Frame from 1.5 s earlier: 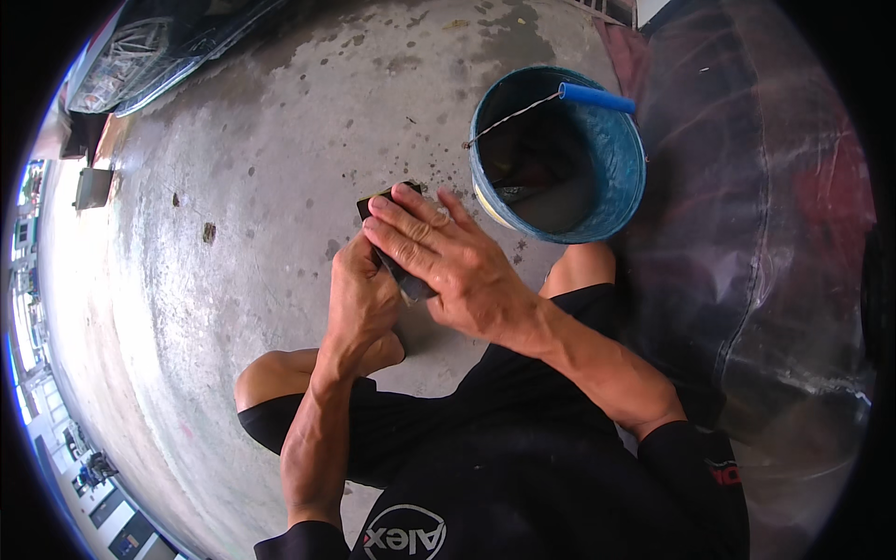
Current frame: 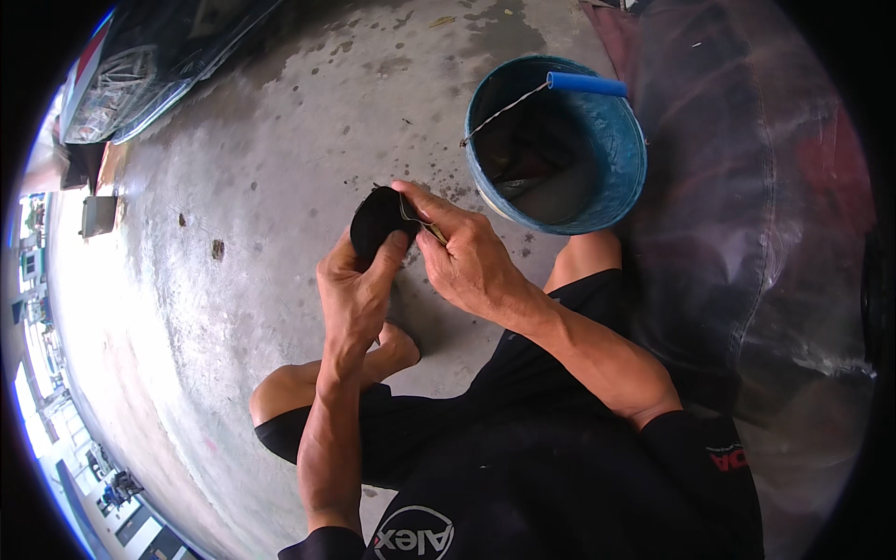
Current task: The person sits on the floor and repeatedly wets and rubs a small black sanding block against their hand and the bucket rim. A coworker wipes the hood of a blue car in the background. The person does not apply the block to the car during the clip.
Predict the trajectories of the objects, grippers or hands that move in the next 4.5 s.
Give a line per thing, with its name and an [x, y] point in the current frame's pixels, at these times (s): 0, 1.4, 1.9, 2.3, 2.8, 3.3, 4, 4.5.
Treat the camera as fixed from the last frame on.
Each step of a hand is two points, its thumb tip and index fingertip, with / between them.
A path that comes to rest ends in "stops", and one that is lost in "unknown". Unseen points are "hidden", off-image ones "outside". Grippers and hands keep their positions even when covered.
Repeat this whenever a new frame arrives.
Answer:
small black rounded block: [378, 224] [356, 234] [348, 225] [326, 219] [340, 207] [376, 230] [369, 268] hidden
dark sandpaper sheet: [417, 220] [389, 222] [380, 211] [366, 227] [370, 205] [427, 181] [426, 203] [425, 216]
left hand: [398, 237]/[395, 226] [379, 246]/[390, 237] [357, 229]/[374, 214] [338, 219]/[355, 203] [324, 217]/[363, 197] [338, 226]/[372, 205] [330, 278]/[355, 221] [400, 212]/[429, 189]
right hand: [422, 234]/[398, 186] [397, 242]/[376, 182] [383, 253]/[397, 187] [366, 276]/[370, 202] [356, 262]/[367, 188] [416, 199]/[428, 160] [512, 160]/[513, 164] [417, 224]/[427, 190]

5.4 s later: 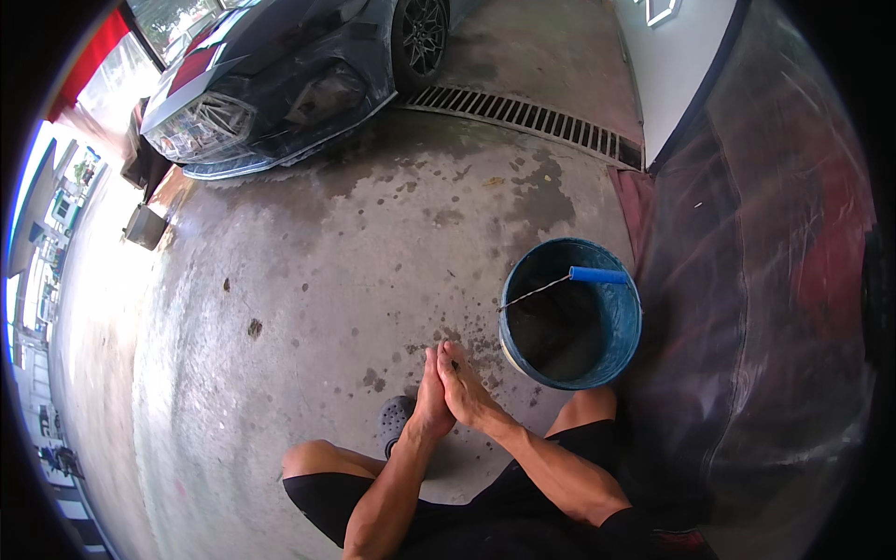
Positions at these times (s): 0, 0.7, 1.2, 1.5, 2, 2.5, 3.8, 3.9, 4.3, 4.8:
small black rounded block: hidden [448, 363] [465, 359] [453, 361] [458, 366] [426, 370] [449, 375] [449, 375] [438, 382] [437, 405]
dark sandpaper sheet: hidden [463, 342] [473, 341] [479, 340] [488, 339] [530, 310] [574, 306] [571, 308] [557, 332] hidden
left hand: [427, 347]/[455, 345] [424, 349]/[438, 329] [434, 351]/[459, 346] [422, 365]/[443, 356] [429, 360]/[453, 353] [391, 365]/[418, 356] [429, 366]/[440, 361] [431, 369]/[439, 362] [422, 377]/[426, 370] [416, 403]/[425, 397]
right hand: [442, 360]/[443, 345] [474, 333]/[450, 324] [450, 397]/[458, 359] [438, 395]/[443, 361] [484, 336]/[477, 330] [533, 326]/[530, 325] [591, 304]/[587, 297] [587, 307]/[585, 305] [575, 350]/[573, 348] [582, 293]/[584, 285]

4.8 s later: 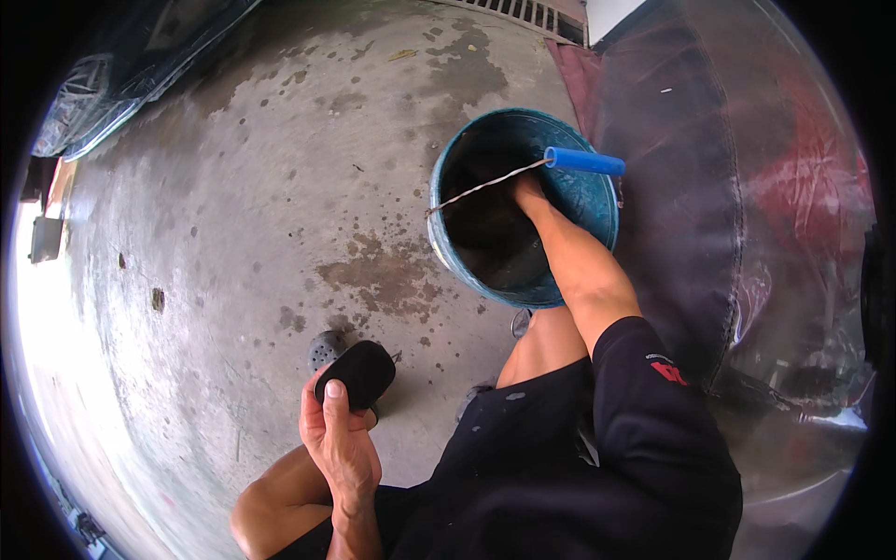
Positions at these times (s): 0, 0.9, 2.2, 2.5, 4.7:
left hand: [328, 383]/[337, 366] [338, 381]/[346, 363] [343, 374]/[350, 353] [335, 398]/[340, 382] [333, 321]/[364, 284]
right hand: [505, 176]/[506, 167] [501, 225]/[503, 217] [469, 188]/[471, 181] [449, 219]/[452, 218] [357, 343]/[363, 280]

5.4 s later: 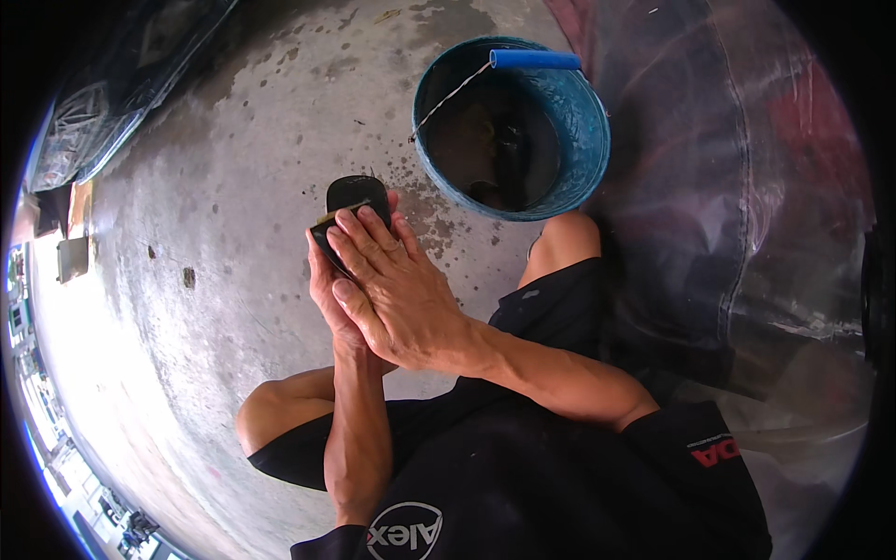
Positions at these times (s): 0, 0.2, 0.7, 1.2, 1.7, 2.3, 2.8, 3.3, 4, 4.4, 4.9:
dark sandpaper sheet with yellow edge: [343, 238] [341, 231] [346, 212] [358, 207] [378, 176] [374, 181] [352, 191] [357, 232] [356, 191] [351, 237] [355, 189]
left hand: [315, 236]/[354, 197] [312, 233]/[353, 192] [332, 237]/[358, 202] [328, 227]/[370, 198] [348, 215]/[389, 187] [339, 212]/[381, 181] [330, 214]/[374, 187] [329, 218]/[375, 193] [331, 221]/[377, 194] [319, 225]/[362, 202] [334, 226]/[373, 202]
right hand: [345, 294]/[339, 233] [336, 276]/[336, 212] [340, 248]/[352, 190] [358, 254]/[368, 198] [367, 233]/[374, 185] [361, 229]/[361, 189] [360, 259]/[355, 210] [364, 266]/[364, 209] [359, 241]/[359, 187] [363, 269]/[363, 212] [364, 235]/[359, 184]

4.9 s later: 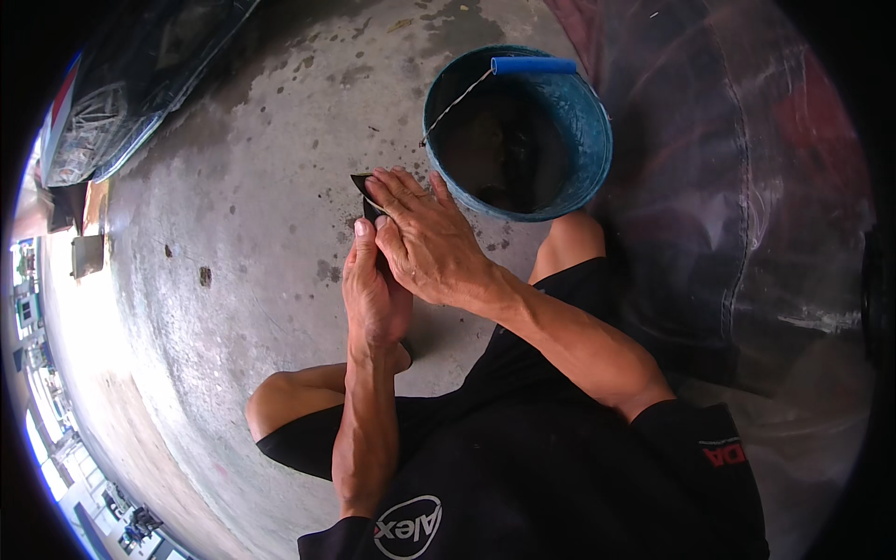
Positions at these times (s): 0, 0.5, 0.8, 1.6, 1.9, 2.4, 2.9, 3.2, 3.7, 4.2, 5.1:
small black rounded block: [374, 214] [396, 232] [393, 245] [425, 218] [422, 227] [393, 215] [407, 228] [408, 218] [388, 208] [368, 210] [364, 210]
dark sandpaper sheet with yellow edge: [372, 192] [391, 198] [384, 218] [428, 217] [438, 203] [452, 184] [387, 210] [400, 194] [385, 187] [383, 239] [380, 193]
left hand: [352, 226]/[389, 205] [405, 232]/[406, 226] [405, 246]/[401, 241] [430, 244]/[423, 248] [429, 240]/[423, 232] [399, 223]/[387, 196] [414, 232]/[411, 222] [413, 227]/[409, 222] [394, 211]/[410, 203] [358, 213]/[385, 206] [348, 213]/[356, 194]
right hand: [380, 235]/[377, 188] [406, 232]/[385, 194] [401, 260]/[376, 221] [439, 226]/[412, 203] [438, 228]/[410, 204] [466, 184]/[459, 180] [399, 225]/[387, 198] [403, 208]/[389, 186] [394, 216]/[379, 180] [395, 245]/[374, 206] [389, 227]/[379, 183]

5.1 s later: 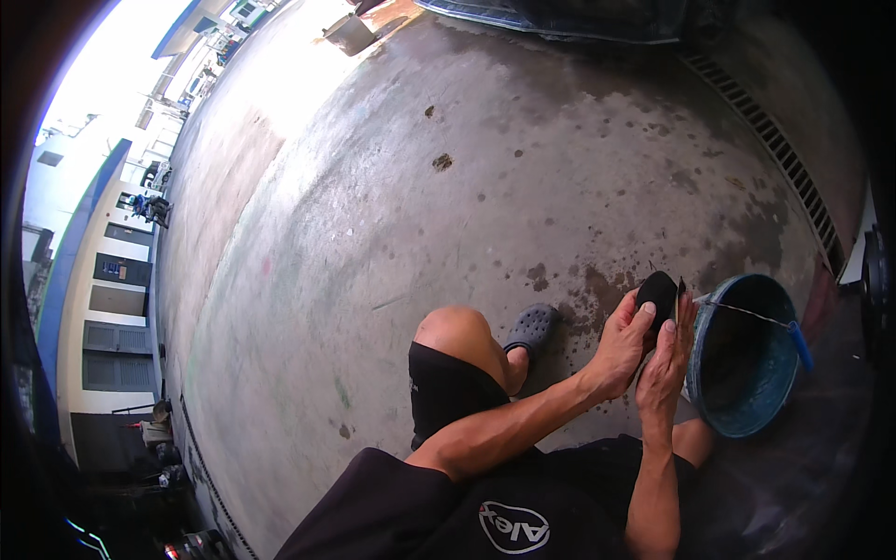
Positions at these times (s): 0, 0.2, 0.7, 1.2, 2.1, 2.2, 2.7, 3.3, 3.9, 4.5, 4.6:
small black rounded block: [655, 301] [648, 287] [644, 278] [646, 310] [635, 280] [639, 284] [639, 288] [662, 323] [656, 334] [658, 340] [660, 344]
dark sandpaper sheet with yellow edge: [678, 308] [653, 319] [658, 317] [665, 300] [649, 317] [659, 305] [648, 313] [725, 333] [709, 316] [711, 369] [703, 372]
left hand: [648, 292]/[659, 285] [641, 287]/[648, 275] [631, 275]/[636, 274] [645, 309]/[657, 303] [623, 282]/[628, 279] [624, 286]/[630, 281] [625, 290]/[632, 283] [639, 299]/[665, 309] [641, 315]/[652, 321] [647, 347]/[645, 328] [649, 354]/[650, 331]
right hand: [664, 334]/[678, 299] [647, 346]/[664, 308] [641, 346]/[672, 304] [663, 331]/[672, 295] [636, 343]/[668, 308] [636, 340]/[670, 304] [635, 340]/[664, 305] [715, 343]/[733, 321] [720, 325]/[707, 313] [709, 359]/[709, 346] [701, 355]/[695, 350]

